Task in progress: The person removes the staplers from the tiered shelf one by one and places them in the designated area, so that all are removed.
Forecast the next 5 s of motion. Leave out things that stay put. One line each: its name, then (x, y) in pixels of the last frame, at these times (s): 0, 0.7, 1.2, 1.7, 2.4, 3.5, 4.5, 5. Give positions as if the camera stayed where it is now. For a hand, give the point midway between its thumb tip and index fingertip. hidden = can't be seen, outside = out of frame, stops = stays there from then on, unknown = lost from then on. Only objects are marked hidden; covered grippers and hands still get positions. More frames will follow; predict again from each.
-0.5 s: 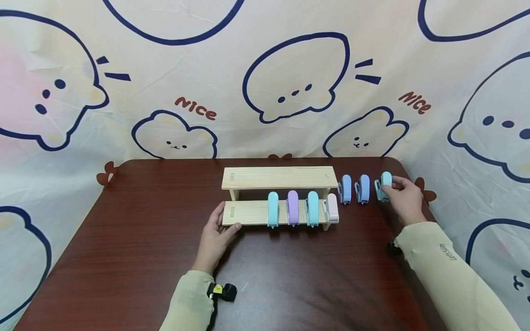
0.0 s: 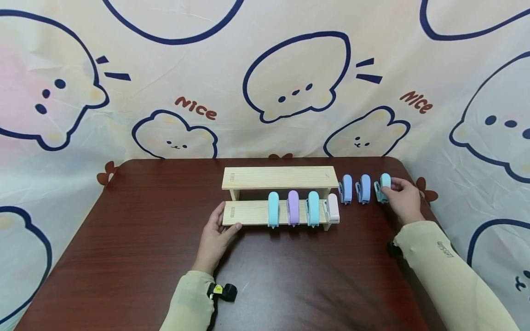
right hand: (378, 182) (377, 184) (382, 184) (384, 183) (378, 188) (332, 194) (324, 199) (331, 196)

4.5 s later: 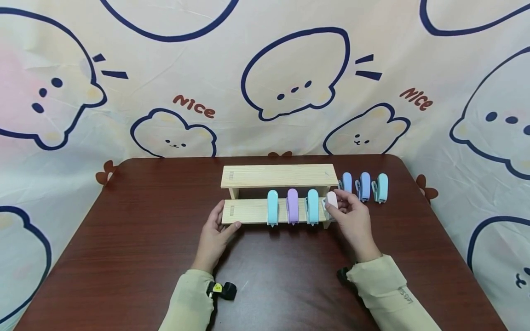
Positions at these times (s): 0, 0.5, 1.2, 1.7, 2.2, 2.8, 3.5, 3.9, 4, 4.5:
pale pink stapler: (331, 205) (337, 203) (347, 202) (349, 204) (350, 206) (348, 210) stops
right hand: (323, 197) (330, 194) (340, 193) (342, 196) (342, 198) (341, 202) (340, 204) (341, 203) (342, 202) (345, 198)

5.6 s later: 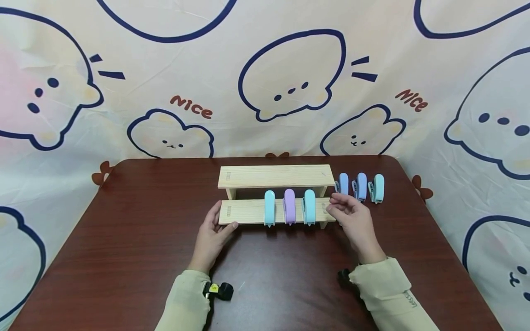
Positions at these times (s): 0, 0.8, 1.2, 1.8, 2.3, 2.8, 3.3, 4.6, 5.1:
light teal stapler: (309, 207) (309, 207) (309, 207) (309, 207) (309, 207) (312, 207) (321, 206) (336, 204) (342, 204)
right hand: (322, 200) (313, 204) (309, 204) (301, 200) (300, 200) (304, 200) (313, 197) (330, 193) (335, 194)

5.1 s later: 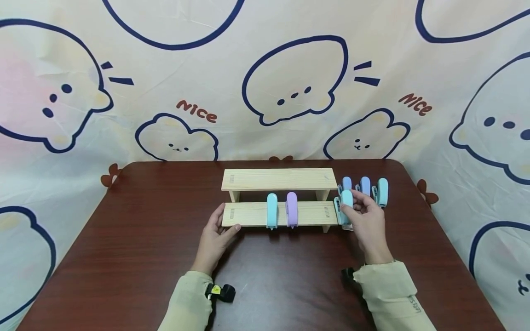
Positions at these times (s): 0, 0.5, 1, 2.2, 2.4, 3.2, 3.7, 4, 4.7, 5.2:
light teal stapler: (344, 207) (352, 206) (361, 206) (369, 215) (368, 217) (367, 221) stops
right hand: (337, 197) (345, 197) (354, 196) (363, 204) (362, 206) (360, 211) (362, 208) (365, 203) (354, 199) (344, 200)

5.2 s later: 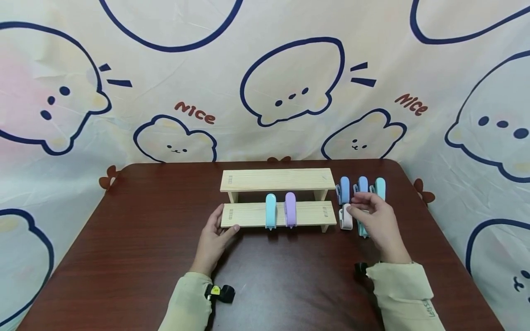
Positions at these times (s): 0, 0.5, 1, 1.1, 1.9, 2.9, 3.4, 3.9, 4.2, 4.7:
right hand: (342, 199) (328, 202) (317, 204) (315, 203) (300, 206) (286, 205) stops

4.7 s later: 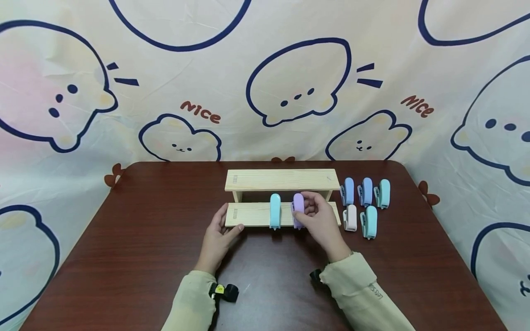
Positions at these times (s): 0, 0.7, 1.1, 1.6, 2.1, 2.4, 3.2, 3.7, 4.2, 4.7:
purple stapler: (298, 210) (304, 210) (308, 211) (315, 211) (319, 212) (323, 212) (334, 210) (341, 209) (350, 207) (357, 206)
right hand: (290, 204) (295, 202) (300, 202) (307, 203) (312, 203) (315, 202) (327, 201) (335, 198) (344, 196) (350, 196)

